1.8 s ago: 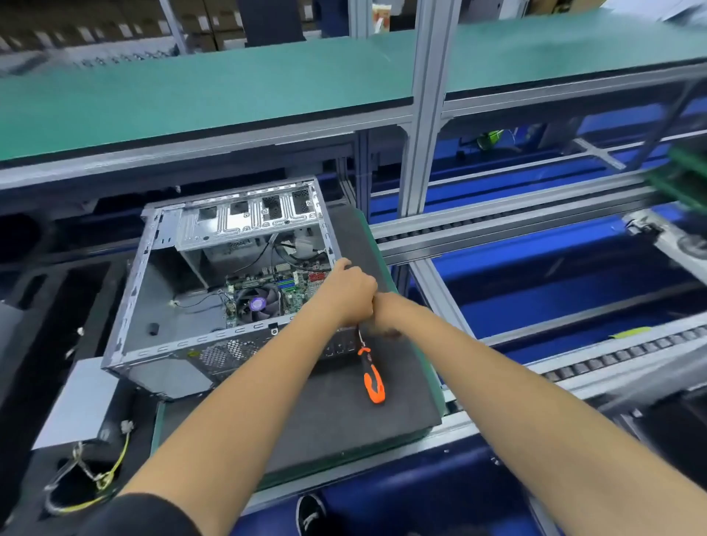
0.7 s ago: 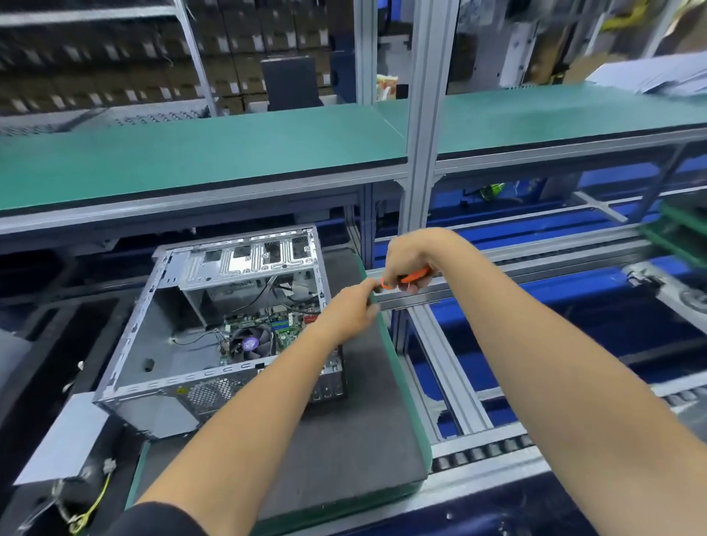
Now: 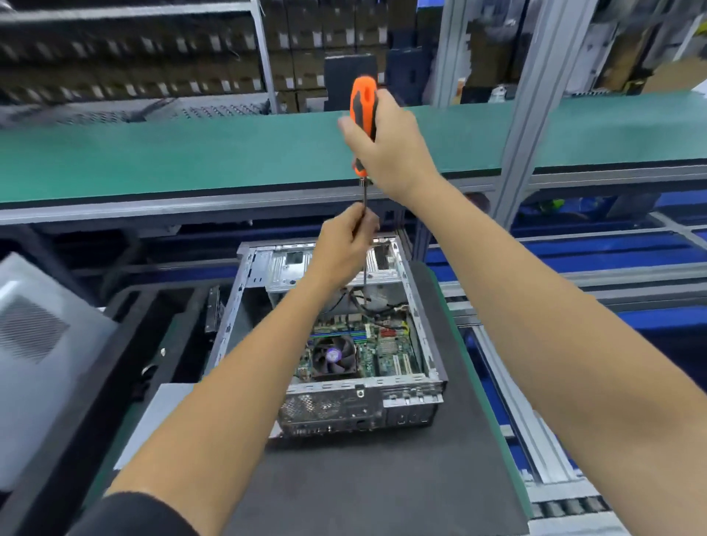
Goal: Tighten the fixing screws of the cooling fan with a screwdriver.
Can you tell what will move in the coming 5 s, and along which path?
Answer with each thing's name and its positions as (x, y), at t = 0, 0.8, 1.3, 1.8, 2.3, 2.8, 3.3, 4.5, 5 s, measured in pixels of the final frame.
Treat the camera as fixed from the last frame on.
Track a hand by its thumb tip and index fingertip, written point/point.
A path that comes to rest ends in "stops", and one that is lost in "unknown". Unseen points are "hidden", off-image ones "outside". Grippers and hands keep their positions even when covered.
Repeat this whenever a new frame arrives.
orange and black long screwdriver: (363, 179) (347, 230) (356, 236) (357, 241) (355, 243) (353, 242) (343, 244) (355, 242) (354, 240)
left hand: (370, 213)/(372, 230) (357, 336)/(357, 335) (354, 336)/(356, 340) (360, 337)/(357, 341) (360, 337)/(355, 342) (359, 340)/(353, 343) (364, 340)/(355, 340) (369, 342)/(352, 344) (369, 343)/(351, 343)
right hand: (342, 114)/(361, 125) (326, 180)/(342, 183) (340, 195)/(356, 197) (341, 195)/(357, 198) (339, 197)/(354, 200) (334, 195)/(351, 193) (323, 178)/(331, 184) (339, 185)/(349, 185) (340, 188)/(352, 192)

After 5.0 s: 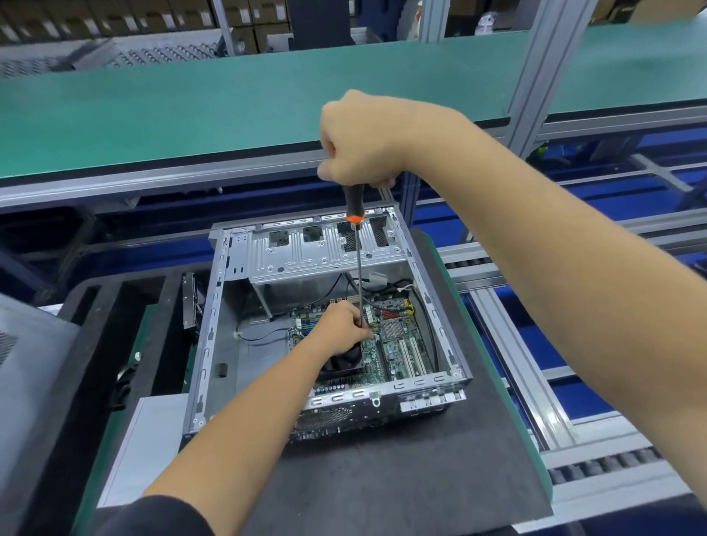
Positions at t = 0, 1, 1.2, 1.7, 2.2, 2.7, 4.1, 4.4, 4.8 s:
orange and black long screwdriver: (356, 223) (349, 222) (361, 223) (369, 222) (363, 223) (358, 226) (272, 257) (276, 262) (277, 264)
left hand: (375, 333)/(355, 336) (373, 327)/(362, 331) (373, 328)/(359, 332) (373, 327)/(356, 334) (372, 328)/(358, 334) (373, 329)/(358, 333) (309, 366)/(309, 366) (308, 369)/(309, 370) (308, 369)/(301, 370)
right hand: (339, 160)/(356, 166) (335, 163)/(348, 168) (345, 170)/(364, 169) (355, 162)/(374, 161) (354, 163)/(370, 168) (337, 167)/(367, 161) (236, 209)/(237, 186) (243, 216)/(243, 191) (239, 224)/(239, 200)

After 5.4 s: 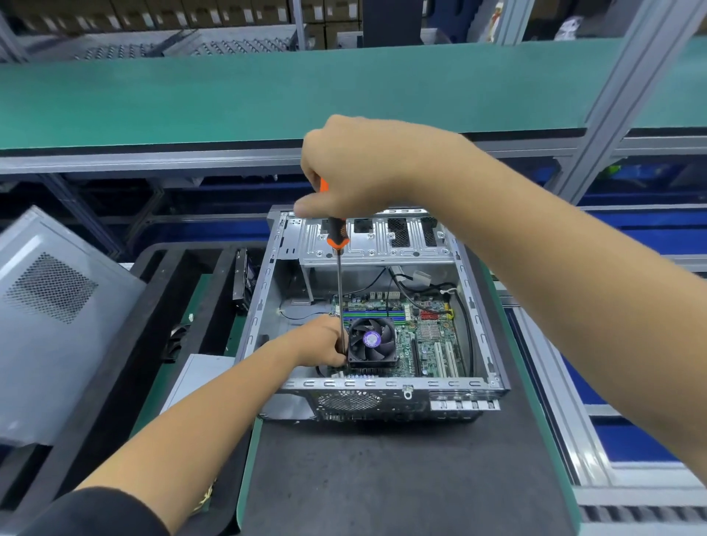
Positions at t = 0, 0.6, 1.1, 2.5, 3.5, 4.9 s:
orange and black long screwdriver: (338, 250) (334, 253) (334, 252) (352, 250) (335, 256) (337, 229)
left hand: (341, 355)/(335, 354) (342, 354)/(337, 353) (343, 354)/(332, 352) (341, 359)/(333, 358) (324, 319)/(342, 314) (331, 324)/(337, 325)
right hand: (302, 197)/(337, 186) (296, 202)/(324, 200) (300, 202)/(327, 199) (325, 193)/(356, 190) (323, 206)/(315, 202) (302, 182)/(313, 166)

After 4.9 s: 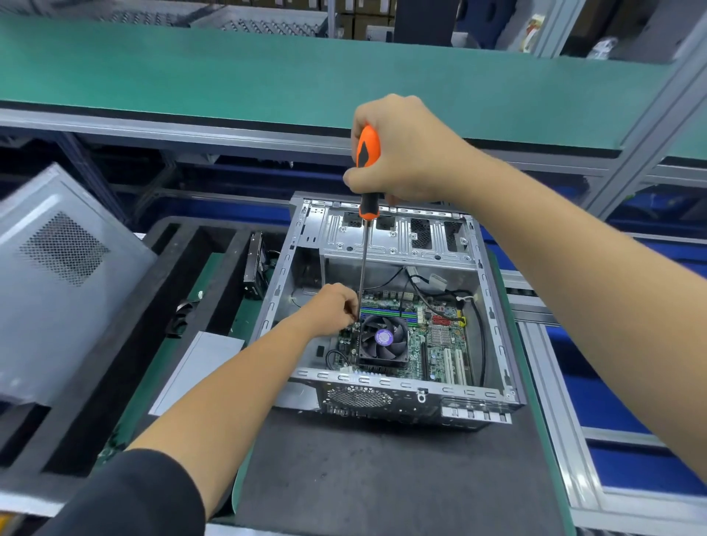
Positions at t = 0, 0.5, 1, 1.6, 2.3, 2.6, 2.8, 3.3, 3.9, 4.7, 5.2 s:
left hand: (344, 318)/(351, 320) (356, 320)/(351, 323) (354, 319)/(349, 321) (353, 320)/(345, 325) (349, 323)/(344, 329) (353, 324)/(341, 329) stops
right hand: (347, 170)/(359, 155) (332, 165)/(347, 155) (368, 173)/(365, 184) (356, 163)/(365, 178) (355, 151)/(378, 164) (375, 151)/(358, 166) (352, 155)/(368, 165) (363, 160)/(361, 170) (363, 157)/(371, 175) (379, 155)/(381, 168) (358, 152)/(389, 152)

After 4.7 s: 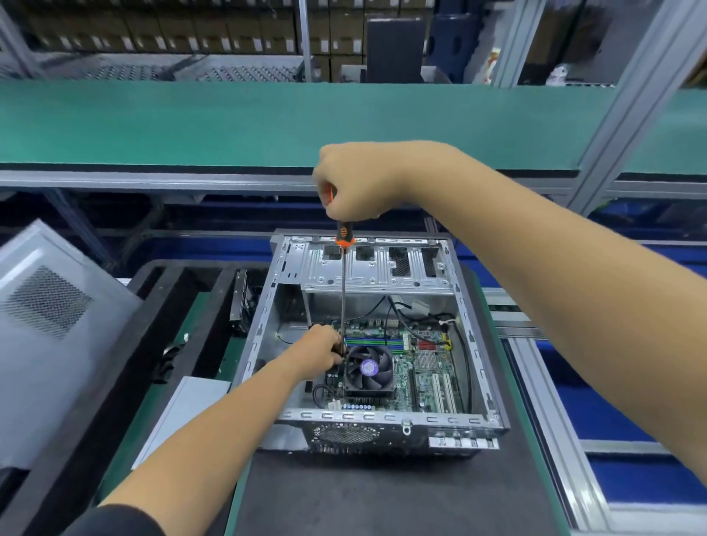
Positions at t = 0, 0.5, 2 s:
orange and black long screwdriver: (345, 248) (348, 250) (413, 269)
left hand: (339, 357)/(332, 359) (340, 358)/(336, 357) (418, 387)/(411, 383)
right hand: (342, 198)/(347, 209) (323, 197)/(350, 196) (413, 219)/(421, 213)

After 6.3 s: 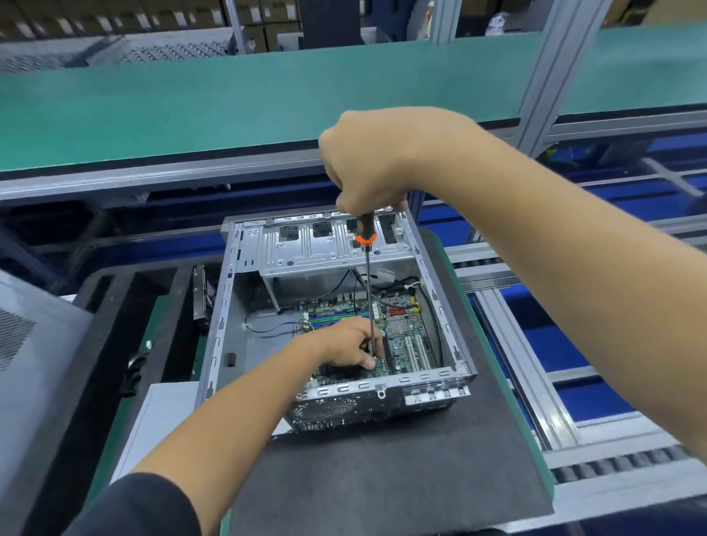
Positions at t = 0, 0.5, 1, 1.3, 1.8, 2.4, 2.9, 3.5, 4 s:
orange and black long screwdriver: (367, 245) (360, 252) (377, 248) (372, 245) (370, 249) (369, 244) (381, 146) (447, 159) (286, 201)
left hand: (374, 362)/(381, 355) (376, 363)/(381, 355) (375, 362)/(381, 354) (377, 362)/(381, 355) (376, 362)/(382, 354) (382, 351)/(380, 350) (420, 290)/(419, 308) (489, 264)/(469, 307) (297, 244)/(322, 287)

